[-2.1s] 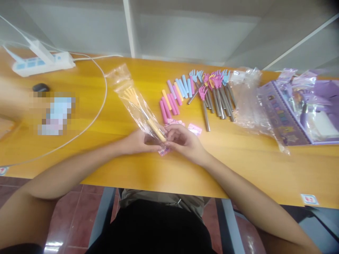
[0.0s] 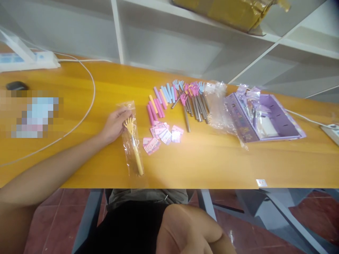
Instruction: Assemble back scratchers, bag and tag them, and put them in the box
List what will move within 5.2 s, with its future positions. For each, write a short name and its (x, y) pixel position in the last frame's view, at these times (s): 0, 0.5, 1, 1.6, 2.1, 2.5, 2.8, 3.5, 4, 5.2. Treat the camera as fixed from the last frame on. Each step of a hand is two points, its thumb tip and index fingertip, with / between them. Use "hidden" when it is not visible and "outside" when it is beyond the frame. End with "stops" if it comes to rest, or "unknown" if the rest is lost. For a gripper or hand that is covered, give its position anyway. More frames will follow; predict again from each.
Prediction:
yellow back scratcher in clear bag: (134, 145) (133, 147) (132, 154) (131, 165) (132, 168) (131, 169) (131, 172) (131, 173) stops
small pink paper tag: hidden hidden (162, 135) (169, 135) (169, 133) (165, 134) (144, 142) (156, 131) (154, 129) (151, 131)
left hand: (133, 111)/(131, 117) (134, 111)/(132, 120) (140, 120)/(137, 126) (144, 128)/(140, 133) (143, 132)/(136, 126) (144, 132)/(135, 130) (145, 133)/(137, 128) (147, 138)/(154, 139) (146, 136)/(152, 124) (148, 141)/(151, 127)

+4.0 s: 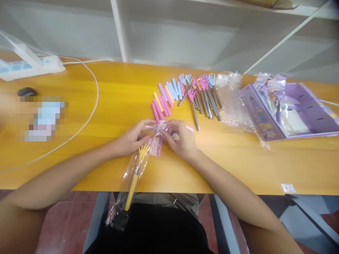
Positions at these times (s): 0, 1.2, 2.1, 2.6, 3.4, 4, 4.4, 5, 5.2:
yellow back scratcher in clear bag: (136, 176) (137, 178) (138, 178) (139, 178) (143, 177) (143, 179) stops
small pink paper tag: (159, 129) (155, 131) (154, 128) (155, 126) (155, 128) (154, 133) (152, 138) (150, 140) (150, 141)
left hand: (151, 137)/(156, 124) (152, 142)/(155, 127) (155, 145)/(156, 128) (155, 143)/(156, 126) (156, 145)/(155, 124) (156, 147)/(156, 128) (156, 148)/(157, 129) stops
right hand: (162, 131)/(165, 126) (161, 131)/(158, 129) (163, 128)/(163, 129) (163, 128)/(165, 129) (160, 129)/(162, 129) (161, 132)/(158, 129) (160, 137)/(154, 134) (158, 139)/(152, 138) (156, 137)/(153, 138)

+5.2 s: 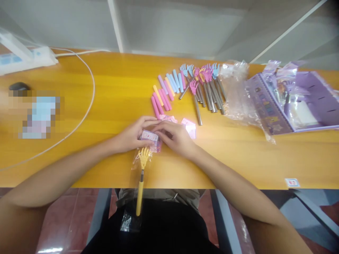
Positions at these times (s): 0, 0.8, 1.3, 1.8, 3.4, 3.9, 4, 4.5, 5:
yellow back scratcher in clear bag: (141, 179) (144, 172) (145, 171) (146, 173) hidden (302, 108) stops
small pink paper tag: (150, 137) (157, 129) (155, 131) (159, 134) hidden hidden hidden hidden hidden
pink-claw telescopic metal back scratcher: (197, 103) (197, 103) (197, 103) (197, 103) (197, 103) (197, 99) (196, 99) (145, 101) (131, 99)
pink handle grip: (155, 107) (155, 107) (155, 107) (155, 107) (155, 107) (155, 107) (155, 107) (152, 101) (132, 122)
left hand: (154, 145)/(157, 121) (155, 147)/(160, 132) (154, 147)/(160, 132) (156, 150)/(162, 136) (140, 116)/(147, 112) (145, 128)/(150, 124) (144, 127)/(150, 124) (142, 128)/(149, 125) (134, 110)/(141, 122)
right hand: (156, 132)/(153, 134) (163, 128)/(160, 129) (159, 135)/(159, 134) (152, 134)/(158, 131) unknown

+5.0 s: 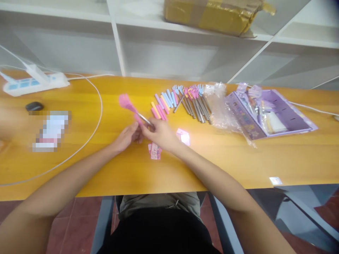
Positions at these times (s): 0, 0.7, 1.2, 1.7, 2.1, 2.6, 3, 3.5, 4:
pink-claw telescopic metal back scratcher: (139, 115) (198, 117) (188, 126) (191, 127) (192, 131) (189, 128) (187, 129) (184, 125) (176, 127)
pink handle grip: (140, 132) (146, 133) (149, 135) (148, 134) (147, 133) (148, 137) (148, 138) (145, 134) (143, 134)
left hand: (139, 123)/(144, 133) (150, 135)/(154, 129) (152, 136)/(155, 132) (152, 135)/(154, 132) (153, 137)/(153, 132) (153, 140)/(153, 138) (154, 141)/(154, 138) (154, 136)/(152, 133) (152, 136)/(148, 136)
right hand: (141, 126)/(148, 131) (192, 116)/(181, 128) (175, 126)/(167, 133) (177, 126)/(169, 129) (175, 131)/(165, 131) (173, 128)/(162, 136) (170, 131)/(162, 137) (198, 115)/(195, 115) (181, 122)/(186, 124)

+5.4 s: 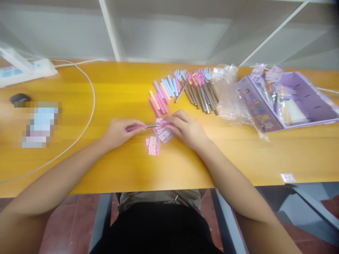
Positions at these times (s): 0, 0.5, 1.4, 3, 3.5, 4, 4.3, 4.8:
pink-claw telescopic metal back scratcher: (157, 126) (154, 126) (150, 124) (178, 94) (184, 90) (183, 95) (183, 95) (176, 95)
pink handle grip: (136, 128) (134, 129) (135, 125) (95, 92) (96, 92) (101, 95) (102, 96) (111, 100)
left hand: (145, 129)/(145, 128) (142, 130)/(142, 128) (139, 126)/(140, 126) (104, 93)/(97, 94) (103, 92)/(99, 93) (106, 95)/(104, 97) (107, 97)/(106, 97) (113, 100)/(116, 101)

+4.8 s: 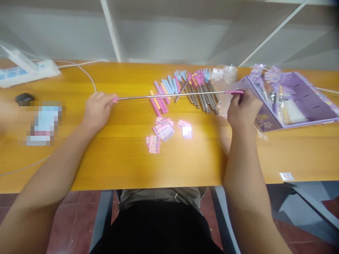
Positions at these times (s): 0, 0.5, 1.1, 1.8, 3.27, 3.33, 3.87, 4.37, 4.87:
pink-claw telescopic metal back scratcher: (176, 95) (148, 111) (149, 116) (148, 118) (171, 99) (172, 101) (171, 97) (169, 96) (150, 116)
pink handle grip: (113, 99) (134, 112) (134, 116) (133, 116) (95, 100) (99, 101) (96, 97) (108, 97) (135, 115)
left hand: (115, 99)/(118, 101) (132, 112)/(136, 112) (136, 116)/(139, 115) (133, 119)/(131, 121) (95, 100)/(95, 105) (98, 101)/(96, 106) (100, 97)/(92, 103) (112, 96)/(114, 98) (139, 116)/(139, 115)
right hand: (239, 96)/(232, 93) (173, 114)/(167, 107) (164, 119)/(162, 114) (162, 120)/(161, 120) (249, 104)/(246, 93) (248, 105)/(247, 94) (245, 108)/(251, 96) (233, 100)/(231, 98) (168, 120)/(168, 122)

